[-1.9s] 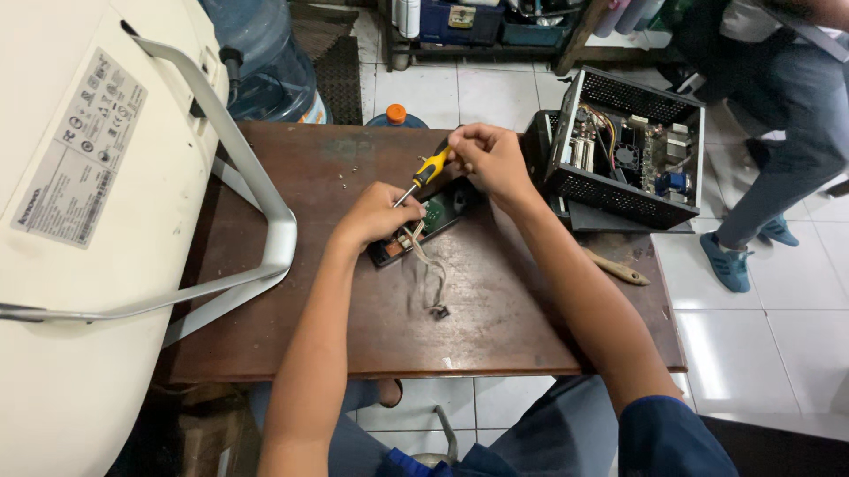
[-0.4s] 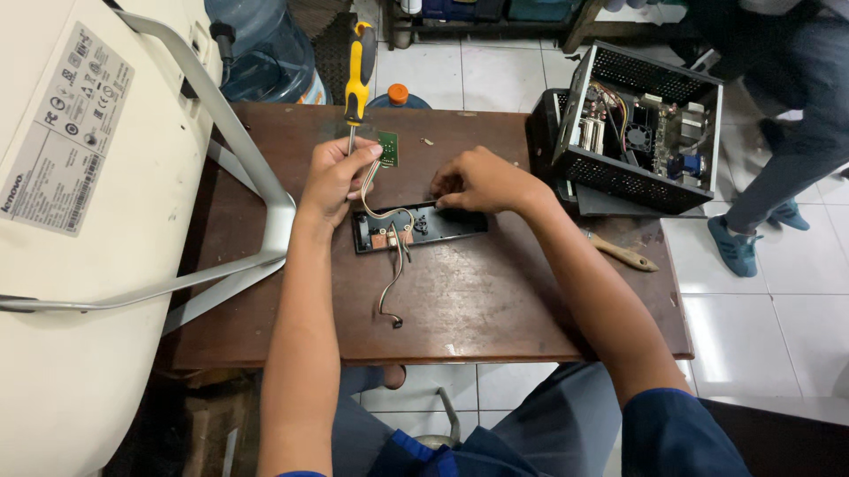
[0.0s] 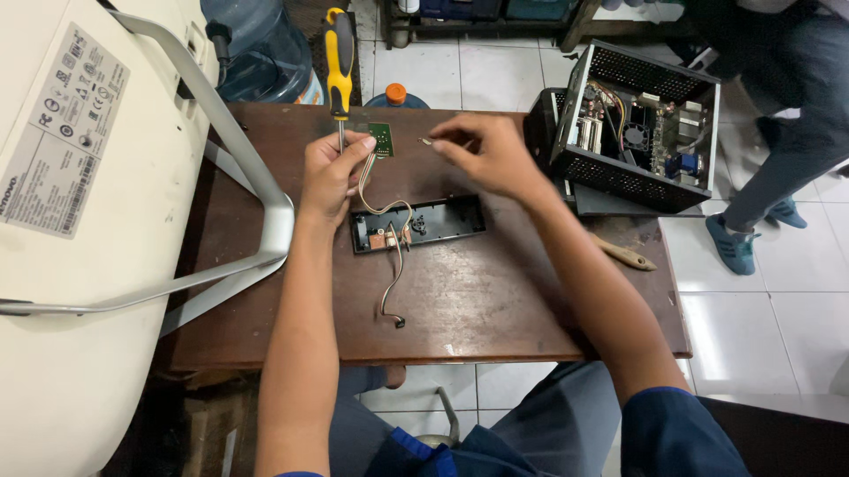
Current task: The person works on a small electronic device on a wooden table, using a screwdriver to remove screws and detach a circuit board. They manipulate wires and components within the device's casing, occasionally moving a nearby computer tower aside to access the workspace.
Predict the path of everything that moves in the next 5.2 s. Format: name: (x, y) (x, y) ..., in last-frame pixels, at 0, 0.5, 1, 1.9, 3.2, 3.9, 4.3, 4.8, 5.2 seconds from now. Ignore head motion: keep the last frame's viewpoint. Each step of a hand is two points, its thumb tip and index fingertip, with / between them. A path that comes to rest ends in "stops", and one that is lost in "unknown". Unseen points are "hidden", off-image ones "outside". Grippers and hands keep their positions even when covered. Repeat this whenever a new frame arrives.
yellow and black screwdriver: (340, 87) (412, 129) (447, 144) (418, 165) (418, 166) (431, 194) (470, 217) (448, 195) (427, 133)
small green circuit board with ribbon cable: (379, 139) (510, 64) (545, 45) (505, 105) hidden hidden hidden hidden (512, 112)
black plastic panel with port board and wire: (418, 224) (418, 224) (417, 189) (394, 203) (386, 209) (390, 229) (429, 246) stops
left hand: (372, 142)/(373, 141) (422, 194)/(400, 179) (426, 220)/(419, 171) (405, 227)/(393, 201) (393, 238)/(393, 197) (393, 261)/(401, 217) (434, 275)/(438, 234) (427, 225)/(414, 216) (416, 176)/(378, 182)
right hand: (436, 146)/(431, 133) (511, 80)/(510, 83) (545, 63)/(547, 67) (499, 118)/(491, 117) (464, 165)/(463, 155) (460, 162)/(456, 157) (455, 168)/(453, 161) (444, 155)/(443, 142) (475, 104)/(482, 107)

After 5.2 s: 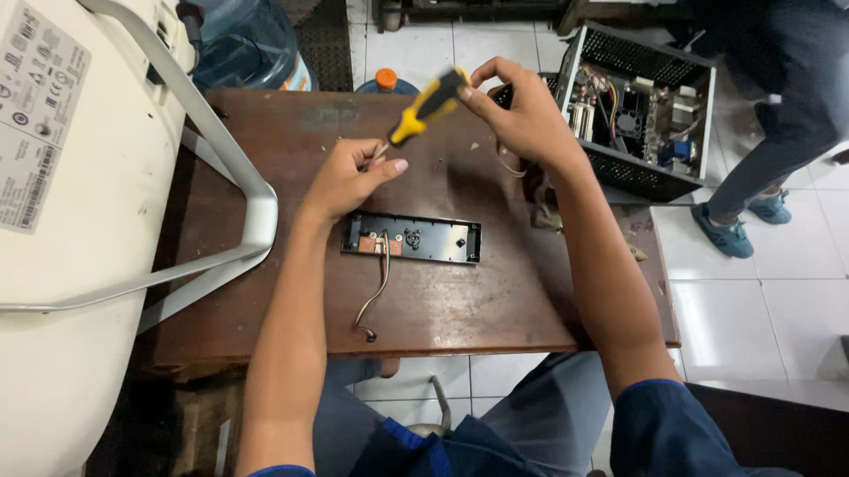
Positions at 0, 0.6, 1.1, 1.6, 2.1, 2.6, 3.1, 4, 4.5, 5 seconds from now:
yellow and black screwdriver: (414, 119) (370, 76) (367, 87) (383, 100) (382, 92) (383, 78) (387, 80) (387, 80) (396, 89) (403, 95)
small green circuit board with ribbon cable: (501, 97) (418, 139) (404, 146) (411, 140) (412, 138) (408, 136) (407, 141) (406, 143) (418, 149) (459, 202)
left hand: (404, 164)/(365, 171) (400, 136)/(394, 129) (408, 158)/(394, 137) (407, 150)/(398, 139) (405, 150)/(398, 139) (403, 139)/(404, 129) (400, 135)/(402, 131) (398, 137)/(399, 135) (404, 149)/(400, 140) (377, 134)/(397, 150)
right hand: (463, 89)/(470, 91) (420, 153)/(416, 141) (410, 142)/(418, 145) (410, 140)/(407, 129) (415, 148)/(407, 136) (419, 146)/(413, 128) (416, 148)/(423, 133) (418, 134)/(418, 132) (428, 141)/(427, 136) (465, 188)/(459, 182)

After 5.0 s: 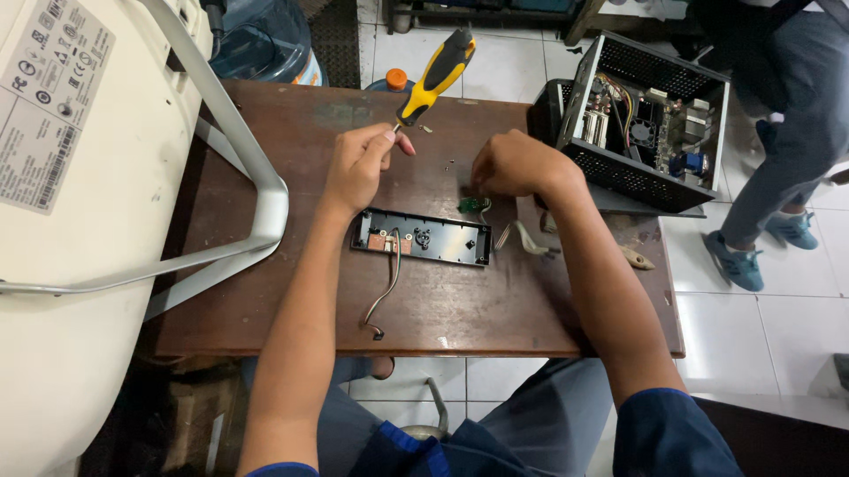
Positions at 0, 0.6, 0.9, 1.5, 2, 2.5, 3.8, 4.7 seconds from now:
yellow and black screwdriver: (422, 95) (387, 70) (394, 65) (370, 62) (368, 150) (405, 148) (447, 161) (444, 164)
small green circuit board with ribbon cable: (471, 204) (501, 202) stops
black plastic panel with port board and wire: (422, 237) (420, 243) (429, 256) (415, 268) (386, 256) (389, 262) (388, 234) (386, 235)
left hand: (393, 133)/(412, 149) (375, 119)/(392, 127) (379, 115)/(395, 115) (361, 121)/(378, 120) (409, 157)/(416, 156) (420, 199)/(421, 199) (387, 259)/(430, 208) (386, 258)/(432, 208)
right hand: (477, 191)/(471, 185) (420, 228)/(397, 203) (419, 237)/(432, 227) (418, 221)/(405, 206) (430, 225)/(445, 217) (397, 180)/(412, 92) (431, 172)/(437, 136) (431, 174)/(437, 139)

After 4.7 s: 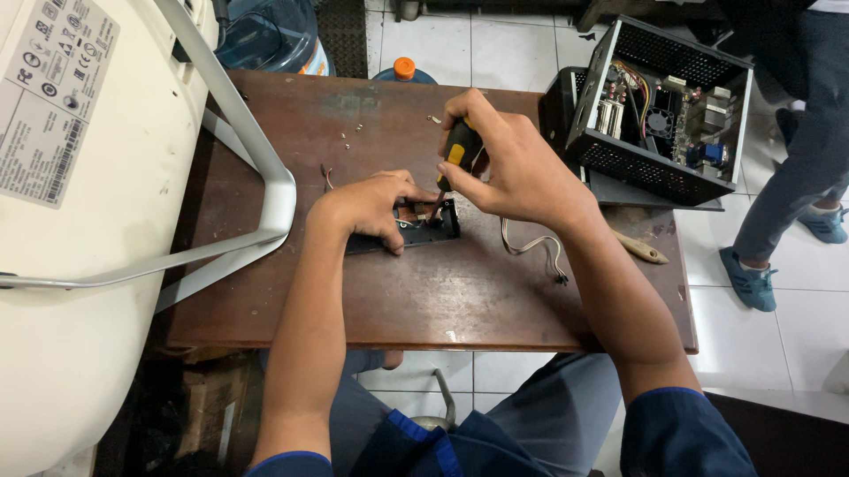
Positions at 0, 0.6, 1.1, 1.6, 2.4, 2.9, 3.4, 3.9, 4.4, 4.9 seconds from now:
yellow and black screwdriver: (456, 156) (453, 158) (447, 178) (457, 158) (437, 170) (452, 172) (452, 167) (447, 170) (453, 171) (443, 177)
left hand: (395, 251)/(442, 200) (397, 256)/(433, 205) (457, 226)/(449, 216) (447, 211)/(443, 207) (440, 209)/(439, 206) (449, 215)/(445, 204) (447, 211)/(449, 203) (444, 213)/(446, 203) (446, 220)/(449, 210) (444, 229)/(438, 209)
right hand: (442, 166)/(450, 131) (443, 168)/(439, 130) (440, 167)/(424, 144) (431, 150)/(457, 100) (418, 163)/(424, 128) (436, 173)/(440, 141) (435, 143)/(447, 124) (453, 171)/(439, 124) (447, 171)/(461, 143) (428, 171)/(430, 138)

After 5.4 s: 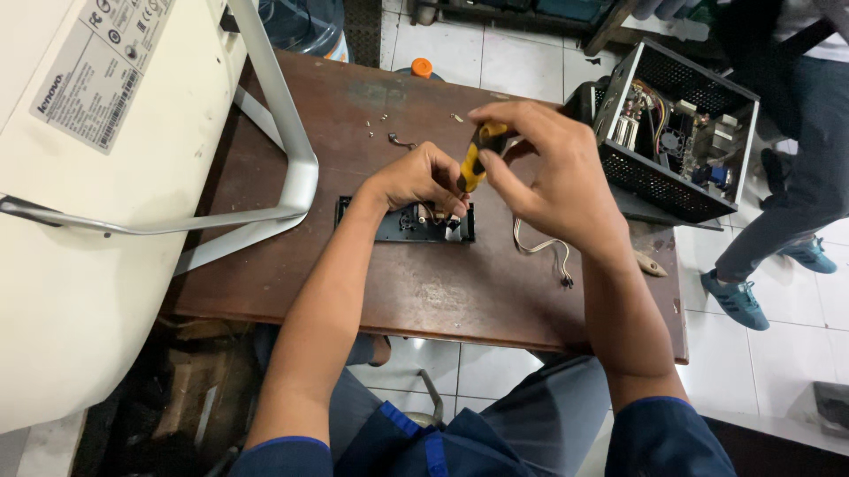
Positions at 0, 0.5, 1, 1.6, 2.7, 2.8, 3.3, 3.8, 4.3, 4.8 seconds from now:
yellow and black screwdriver: (476, 162) (481, 157) (468, 122) (452, 96) (455, 92) (455, 89) (446, 129) stops
left hand: (464, 215)/(460, 201) (466, 209)/(470, 195) (471, 183)/(467, 167) (471, 160)/(464, 145) (472, 155)/(472, 143) (467, 151)/(468, 141) (448, 190)/(447, 177) stops
right hand: (491, 152)/(470, 120) (497, 145)/(484, 117) (463, 213)/(476, 197) (455, 208)/(463, 203) (469, 181)/(473, 179) (456, 200)/(459, 190) stops

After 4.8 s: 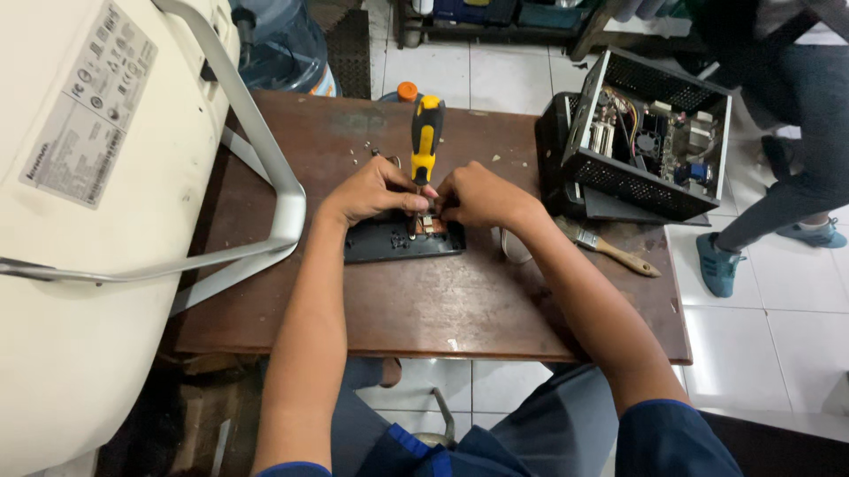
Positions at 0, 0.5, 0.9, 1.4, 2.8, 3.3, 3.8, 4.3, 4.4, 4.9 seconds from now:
yellow and black screwdriver: (423, 152) (431, 168) (418, 155) (404, 163) (433, 184) (437, 191) (426, 196) (427, 184) (418, 190) (423, 177)
left hand: (429, 208)/(427, 198) (432, 219)/(432, 214) (429, 213)/(429, 204) (422, 212)/(424, 214) (433, 238)/(428, 227) (427, 236)/(422, 223) (426, 235)/(430, 220) (426, 232)/(427, 224) (424, 235)/(416, 227) (426, 230)/(426, 222)
right hand: (443, 217)/(441, 215) (441, 218)/(438, 216) (442, 215)/(441, 213) (437, 217)/(438, 216) (418, 176)/(414, 154) (422, 181)/(426, 163) (430, 201)/(393, 176) (421, 200)/(417, 157) (407, 196)/(427, 159) (403, 190)/(409, 160)

